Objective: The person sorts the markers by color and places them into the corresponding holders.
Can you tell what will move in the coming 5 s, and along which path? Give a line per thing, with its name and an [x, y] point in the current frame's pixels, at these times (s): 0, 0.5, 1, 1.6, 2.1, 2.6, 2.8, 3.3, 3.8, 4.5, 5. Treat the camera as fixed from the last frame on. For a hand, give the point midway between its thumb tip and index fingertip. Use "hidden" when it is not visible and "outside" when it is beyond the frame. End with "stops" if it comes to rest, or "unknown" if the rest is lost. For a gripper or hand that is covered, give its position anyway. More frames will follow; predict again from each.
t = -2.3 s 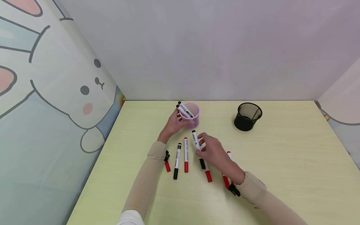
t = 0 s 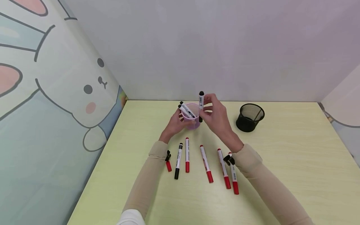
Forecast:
white marker with black cap: [201, 107] [200, 102] [198, 100] [195, 102] [189, 110] stops
right hand: [203, 105] [201, 99] [199, 97] [196, 98] [192, 103] [192, 105] [192, 106] [192, 108] [192, 115] [189, 126] [184, 138]

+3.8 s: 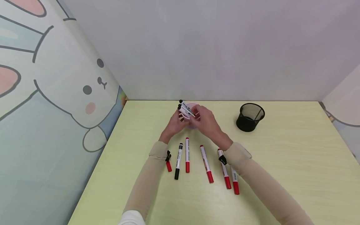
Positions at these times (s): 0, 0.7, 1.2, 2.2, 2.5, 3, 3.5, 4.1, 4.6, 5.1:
white marker with black cap and black band: [179, 161] [179, 161] [179, 161] [179, 161] [179, 161] [180, 161] [180, 161] [181, 160] [186, 160] [189, 156]
right hand: [191, 115] [188, 127] [183, 138] [177, 155] [177, 158] [179, 159] [179, 160] [180, 160] [184, 157] [187, 154]

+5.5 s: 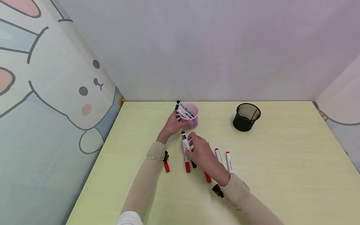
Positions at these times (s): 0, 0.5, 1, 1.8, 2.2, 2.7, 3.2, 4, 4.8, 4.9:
white marker with black cap and black band: [188, 149] [192, 141] [193, 131] [193, 119] [190, 113] [188, 108] [189, 109] [186, 115] stops
right hand: [187, 148] [190, 138] [192, 129] [191, 115] [189, 108] [187, 103] [187, 105] [184, 112] stops

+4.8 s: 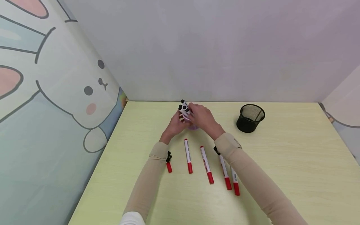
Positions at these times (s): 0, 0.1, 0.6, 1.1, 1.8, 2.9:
left hand: [189, 115] [190, 115] [190, 114] [191, 115] [185, 119] [182, 130]
right hand: [189, 113] [190, 114] [191, 113] [196, 114] [205, 117] [222, 125]

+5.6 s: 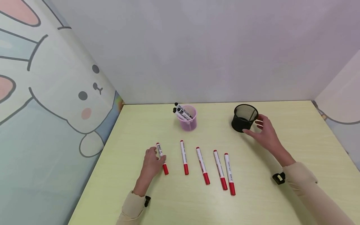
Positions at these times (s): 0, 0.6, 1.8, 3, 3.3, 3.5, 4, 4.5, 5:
white marker with red cap: [162, 158] [162, 159] [162, 154] [175, 141] [180, 137] [184, 134] [193, 127] [203, 121] [215, 116]
left hand: [159, 154] [160, 154] [161, 149] [175, 137] [180, 133] [183, 131] [193, 124] [204, 117] [217, 114]

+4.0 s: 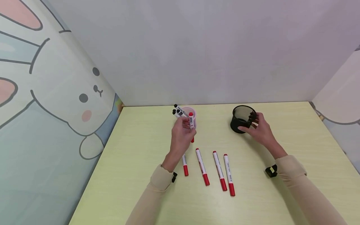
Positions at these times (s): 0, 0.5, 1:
white marker with red cap: [192, 128] [202, 122] [214, 117]
left hand: [192, 125] [203, 118] [215, 114]

